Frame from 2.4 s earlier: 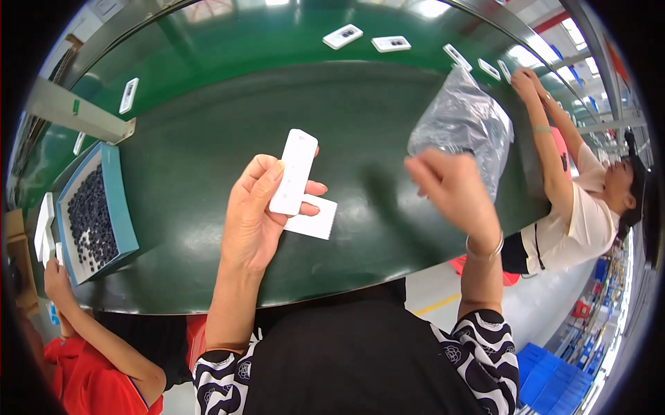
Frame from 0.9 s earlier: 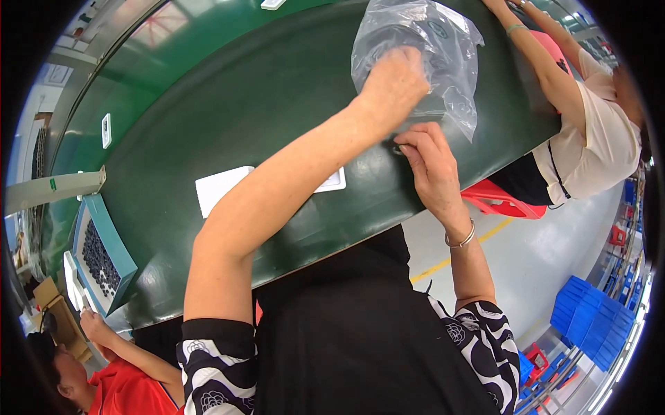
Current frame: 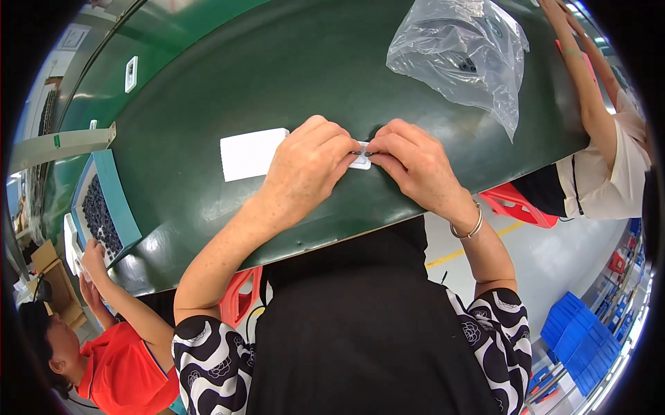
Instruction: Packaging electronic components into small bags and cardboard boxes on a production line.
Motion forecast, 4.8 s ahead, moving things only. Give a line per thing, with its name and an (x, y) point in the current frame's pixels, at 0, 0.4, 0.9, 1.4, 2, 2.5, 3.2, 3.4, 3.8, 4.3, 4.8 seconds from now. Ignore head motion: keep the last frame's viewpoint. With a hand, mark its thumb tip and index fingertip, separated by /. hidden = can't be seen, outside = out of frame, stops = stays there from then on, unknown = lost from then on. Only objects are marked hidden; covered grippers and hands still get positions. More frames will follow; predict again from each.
white plastic tray: (357, 157) (353, 166) (348, 168) (342, 177) (338, 167) (343, 170) (323, 5) outside outside outside outside
stack of white plastic trays: (253, 154) (253, 154) (253, 154) (253, 154) (253, 154) (253, 154) (253, 154) (253, 154) (253, 154) (247, 166) (230, 163)
small black component: (366, 154) (352, 148) (345, 158) (337, 165) (327, 175) (328, 73) (330, 0) outside outside outside outside
left hand: (350, 156)/(352, 148) (339, 157)/(341, 150) (336, 162)/(339, 158) (336, 164)/(339, 162) (332, 157)/(332, 156) (332, 156)/(333, 156) (306, 19)/(309, 2) outside (278, 196)/(285, 108) (278, 171)/(256, 126) (244, 143)/(222, 126)
right hand: (378, 154)/(374, 147) (365, 156)/(362, 147) (361, 167)/(360, 159) (351, 174)/(358, 175) (369, 172)/(363, 162) (350, 157)/(361, 154) (390, 147)/(394, 144) (378, 150)/(383, 147) (371, 132)/(360, 135) (284, 130)/(281, 126) (267, 191)/(261, 170)

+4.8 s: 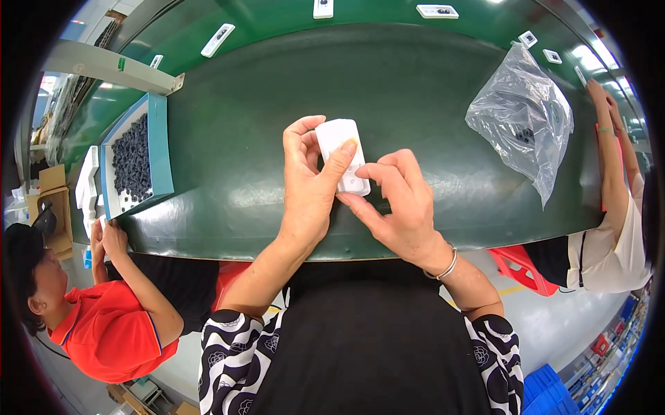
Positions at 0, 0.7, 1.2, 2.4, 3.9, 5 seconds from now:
stack of white plastic trays: (342, 156) (355, 184) (348, 190) (335, 183) (344, 182) (346, 176)
white plastic tray: hidden hidden hidden (384, 145) (411, 121) (411, 121)
white plastic tray: hidden hidden hidden hidden (397, 130) (395, 78)
left hand: (351, 143)/(324, 119) (367, 204)/(352, 139) (365, 209)/(343, 143) (360, 202)/(329, 128) (370, 199)/(335, 124) (373, 194)/(333, 121)
right hand: (350, 193)/(359, 173) (372, 176)/(374, 182) (392, 167)/(392, 174) (405, 167)/(406, 178) (416, 149)/(414, 160) (370, 189)/(374, 187)

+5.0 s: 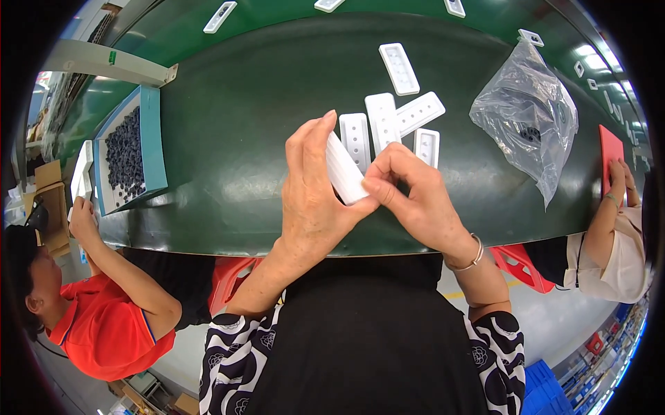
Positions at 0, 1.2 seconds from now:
stack of white plastic trays: (345, 170) (342, 188)
left hand: (373, 189)/(332, 113) (369, 212)/(329, 127)
right hand: (370, 184)/(374, 182) (389, 180)/(392, 184)

